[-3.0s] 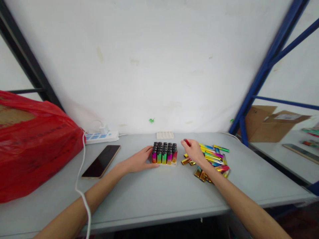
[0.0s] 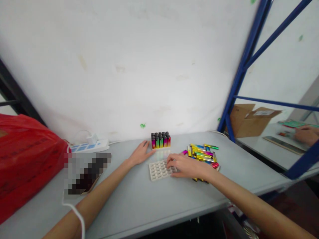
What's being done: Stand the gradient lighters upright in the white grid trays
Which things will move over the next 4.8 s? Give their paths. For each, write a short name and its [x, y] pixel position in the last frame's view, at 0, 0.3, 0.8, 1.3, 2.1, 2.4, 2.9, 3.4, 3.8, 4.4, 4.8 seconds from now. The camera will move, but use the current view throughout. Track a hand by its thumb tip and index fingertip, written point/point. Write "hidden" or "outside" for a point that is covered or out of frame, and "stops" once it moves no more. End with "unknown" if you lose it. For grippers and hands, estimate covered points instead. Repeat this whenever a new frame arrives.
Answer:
white grid tray: [162, 170] [163, 169] [163, 170] [165, 163] stops
blue-gold gradient lighter: hidden hidden [193, 137] [175, 138] [176, 143] [176, 144] [162, 153] [157, 154] stops
purple-gold gradient lighter: hidden [182, 154] [182, 154] [182, 154] [182, 154] [182, 154] [182, 154] [182, 154] [184, 153] [178, 140] [175, 142]
left hand: [155, 150]/[151, 143] [152, 159]/[152, 153] [154, 183]/[153, 164] [159, 174]/[157, 159] stops
right hand: [171, 176]/[166, 171] [183, 146]/[181, 146] [191, 138]/[191, 139] [169, 139]/[171, 138] [169, 140]/[177, 149] [170, 140]/[174, 149] [159, 152]/[163, 156] [155, 157]/[158, 154] [180, 154]/[177, 151] [174, 139]/[176, 142] [170, 140]/[172, 147]

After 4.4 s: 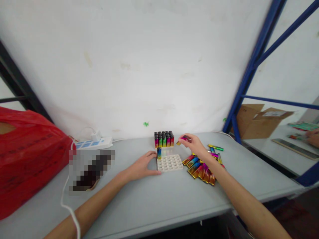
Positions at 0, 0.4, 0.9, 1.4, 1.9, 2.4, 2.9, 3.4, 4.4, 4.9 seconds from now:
purple-gold gradient lighter: [182, 140] [179, 142] [178, 147] [166, 156] [161, 155] stops
red-gold gradient lighter: [188, 160] hidden hidden hidden hidden hidden [188, 157] [183, 143] [176, 147] [165, 157]
right hand: [178, 138]/[180, 141] [174, 140]/[176, 147] [171, 145]/[176, 153] [162, 152]/[169, 158] [159, 156]/[161, 157] [161, 157]/[166, 159] [189, 160]/[187, 158] [179, 142]/[183, 144] [170, 146]/[174, 152] [162, 155]/[166, 160]

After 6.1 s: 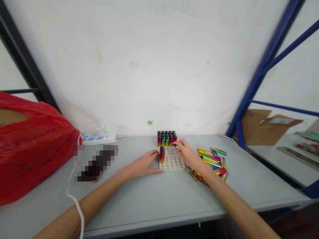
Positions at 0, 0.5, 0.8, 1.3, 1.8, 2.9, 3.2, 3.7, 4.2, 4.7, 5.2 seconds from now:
silver-gold gradient lighter: [178, 147] [177, 151] [176, 153] [169, 160] [163, 161] [162, 160] [162, 160] [162, 160] [162, 160] [162, 160] hidden
silver-gold gradient lighter: hidden hidden hidden hidden hidden [192, 143] [178, 144] [178, 149] [181, 148] [170, 160] [164, 162]

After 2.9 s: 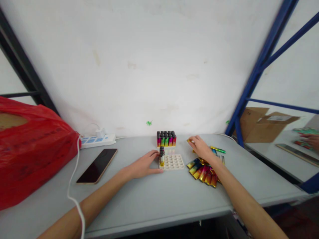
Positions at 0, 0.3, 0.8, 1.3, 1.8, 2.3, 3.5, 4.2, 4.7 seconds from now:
silver-gold gradient lighter: [191, 142] [177, 144] [178, 149] [180, 148] [169, 160] [164, 162] stops
blue-gold gradient lighter: hidden hidden hidden hidden [195, 163] [195, 163] [195, 163] [189, 145] [184, 143]
right hand: [190, 142]/[188, 142] [176, 143]/[175, 142] [174, 143]/[174, 150] [175, 144]/[182, 154] [166, 154]/[171, 161] [161, 162]/[164, 163] [177, 152]/[178, 155] [185, 145]/[185, 146] [178, 141]/[181, 148]

